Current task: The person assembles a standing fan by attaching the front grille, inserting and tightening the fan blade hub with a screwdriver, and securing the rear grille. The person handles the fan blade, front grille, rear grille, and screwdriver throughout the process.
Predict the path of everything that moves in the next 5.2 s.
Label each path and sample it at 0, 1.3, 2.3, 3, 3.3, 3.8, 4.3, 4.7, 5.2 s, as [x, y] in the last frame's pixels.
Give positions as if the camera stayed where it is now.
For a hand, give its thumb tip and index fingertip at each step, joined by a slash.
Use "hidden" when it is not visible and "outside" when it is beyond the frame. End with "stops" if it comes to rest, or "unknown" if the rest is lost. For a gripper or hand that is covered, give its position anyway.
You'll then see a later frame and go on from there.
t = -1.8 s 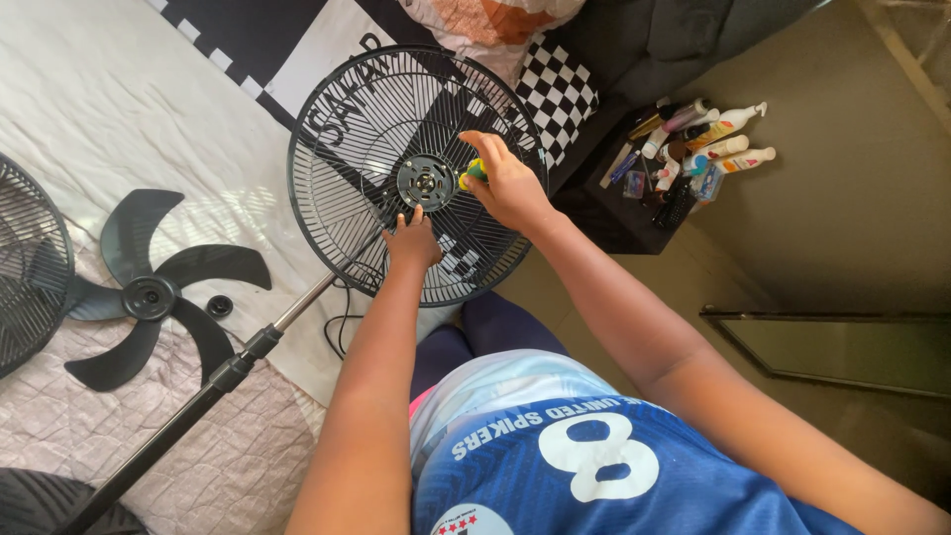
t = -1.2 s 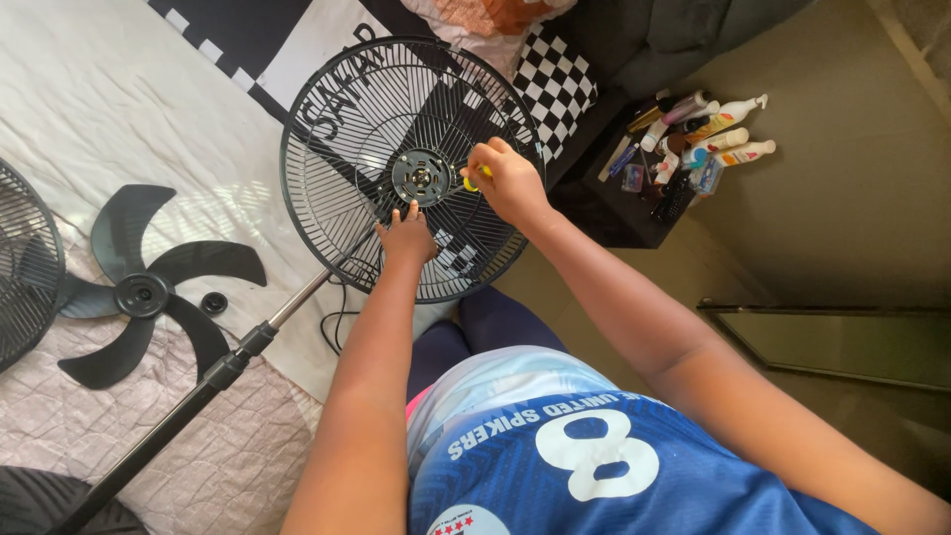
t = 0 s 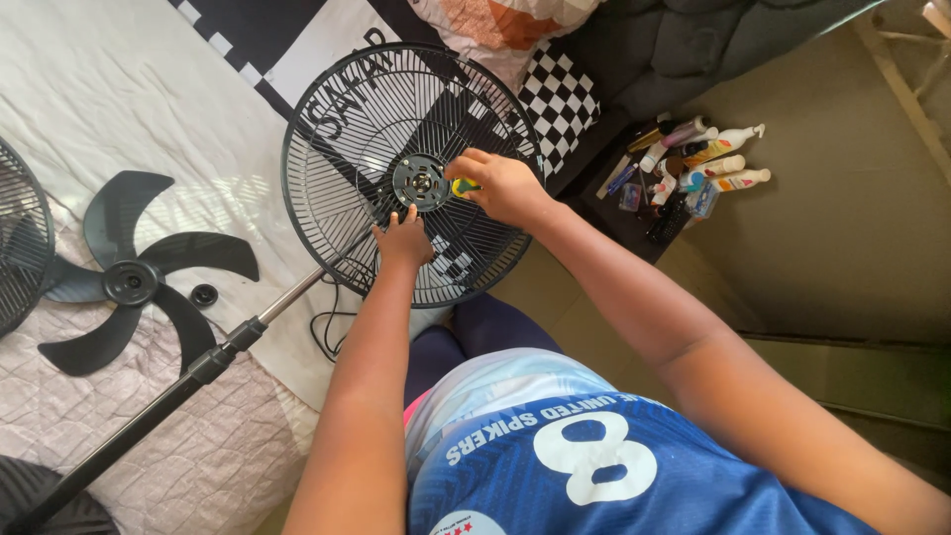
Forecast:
yellow and green screwdriver: [462, 187] [471, 176] [474, 178] [477, 179] [475, 179] [476, 179] [473, 180] [476, 194] [481, 199]
right hand: [462, 199]/[449, 172] [467, 193]/[468, 156] [467, 185]/[479, 163] [468, 189]/[484, 159] [469, 187]/[481, 155] [472, 190]/[499, 161] [461, 191]/[477, 165] [475, 202]/[488, 183] [485, 213]/[500, 199]

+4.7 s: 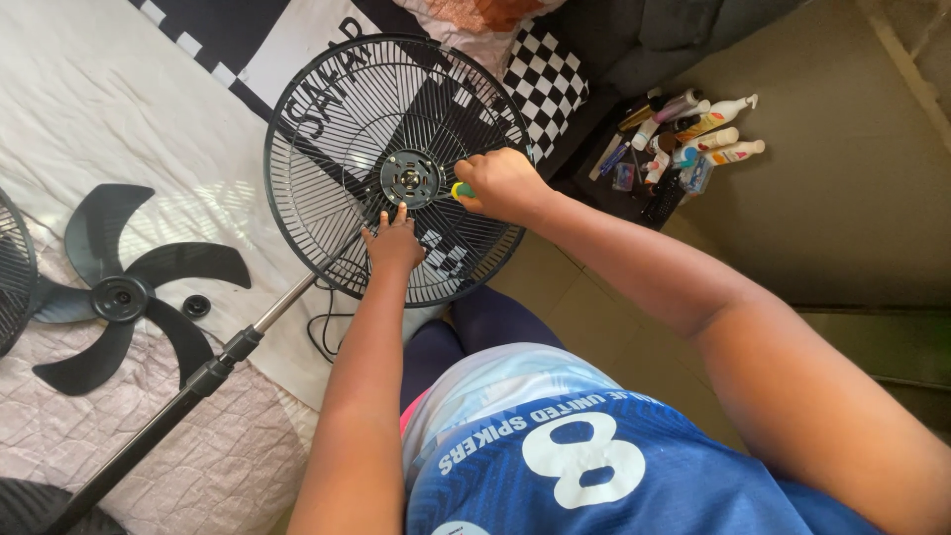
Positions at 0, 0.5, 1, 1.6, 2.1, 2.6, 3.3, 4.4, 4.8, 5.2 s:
yellow and green screwdriver: [461, 190] [467, 195] [460, 192] [447, 181] [447, 192] [446, 192] [445, 194] [412, 176] [419, 178] [420, 179]
right hand: [460, 198]/[473, 179] [472, 209]/[486, 194] [460, 200]/[483, 189] [455, 189]/[468, 174] [451, 201]/[465, 186] [451, 203]/[464, 186] [452, 202]/[465, 188] [409, 185]/[415, 164] [414, 181]/[422, 168] [407, 182]/[413, 157]

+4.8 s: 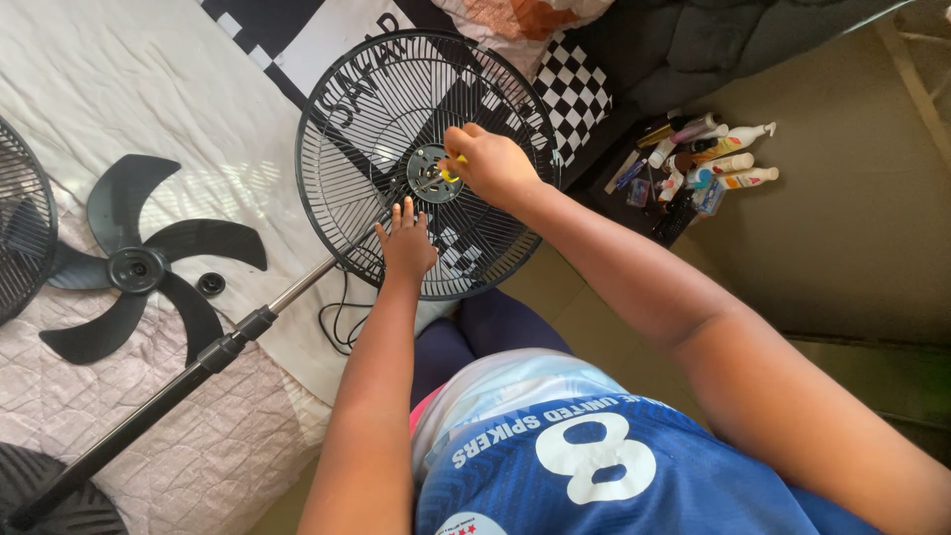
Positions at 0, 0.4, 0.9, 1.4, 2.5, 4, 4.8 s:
right hand: [445, 173]/[454, 161] [440, 173]/[447, 149] [435, 177]/[440, 156] [432, 175]/[434, 152] [446, 176]/[441, 146] [448, 167]/[460, 133] [440, 184]/[436, 146]

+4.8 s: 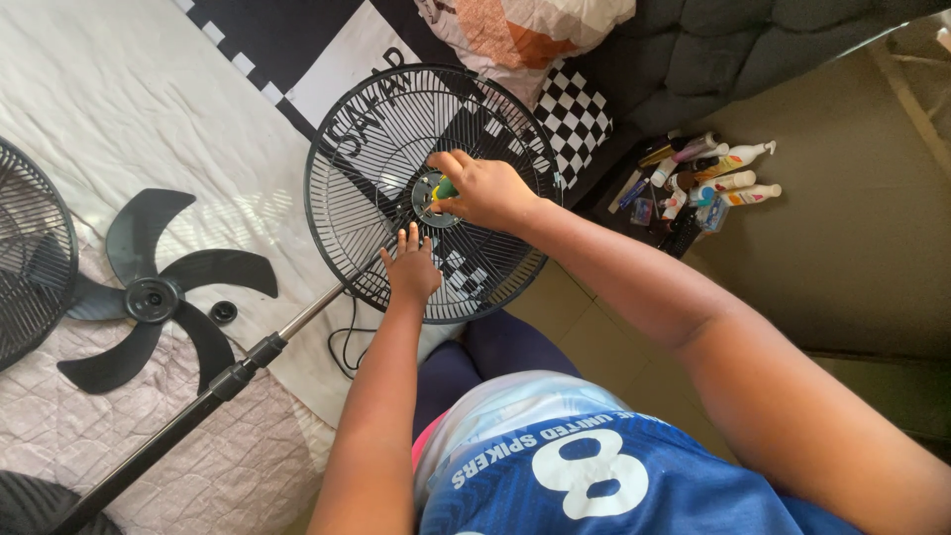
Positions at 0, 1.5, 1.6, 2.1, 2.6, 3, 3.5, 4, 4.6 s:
right hand: [438, 209]/[433, 174] [451, 209]/[439, 177] [448, 208]/[435, 170] [444, 201]/[435, 167] [434, 206]/[441, 174] [446, 202]/[456, 182] [461, 203]/[471, 202] [455, 198]/[459, 192] [443, 203]/[453, 197]

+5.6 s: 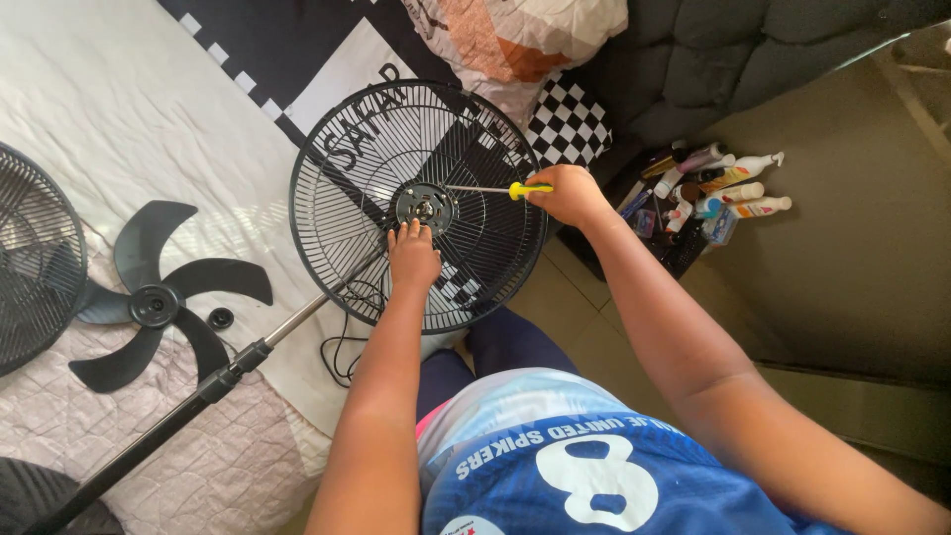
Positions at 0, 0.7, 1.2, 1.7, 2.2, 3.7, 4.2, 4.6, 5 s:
yellow and green screwdriver: [514, 190] [503, 197] [502, 196] [494, 195] [484, 191] [470, 169] [475, 161] [468, 171] [472, 170]
right hand: [527, 198]/[529, 184] [513, 204]/[515, 190] [514, 203]/[515, 190] [507, 204]/[503, 185] [509, 193]/[480, 189] [461, 180]/[470, 139] [461, 175]/[468, 148] [461, 173]/[468, 150] [470, 175]/[466, 146]

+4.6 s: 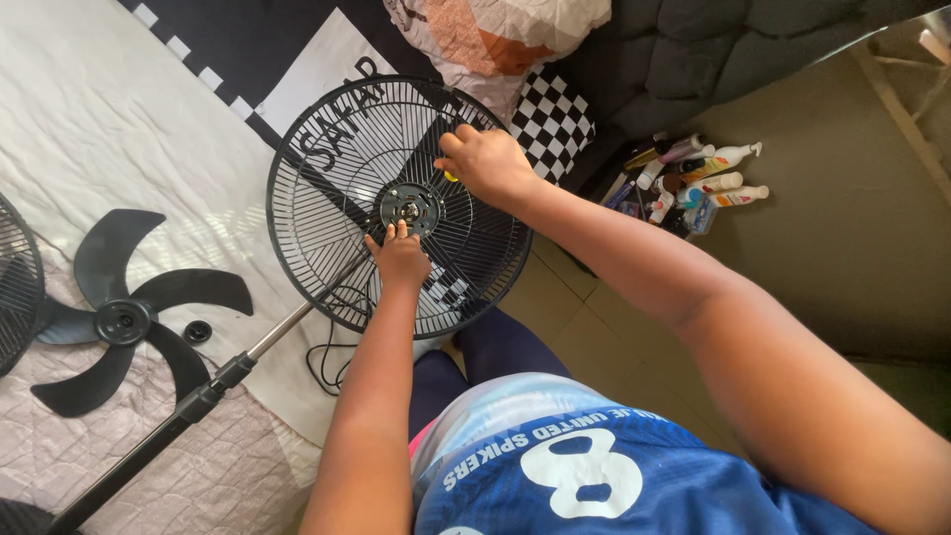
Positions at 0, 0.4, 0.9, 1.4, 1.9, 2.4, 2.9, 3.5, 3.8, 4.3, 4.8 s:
yellow and green screwdriver: [450, 174] [454, 172] [457, 159] [459, 159] [448, 172] [449, 174] [457, 178] [459, 165] [460, 171] [465, 164] [468, 159]
right hand: [443, 176]/[449, 152] [452, 178]/[446, 149] [447, 163]/[466, 133] [452, 156]/[470, 131] [455, 181]/[435, 153] [450, 184]/[438, 163] [454, 186]/[439, 166] [456, 178]/[453, 147] [463, 182]/[453, 153] [454, 176]/[468, 145] [464, 171]/[481, 137]

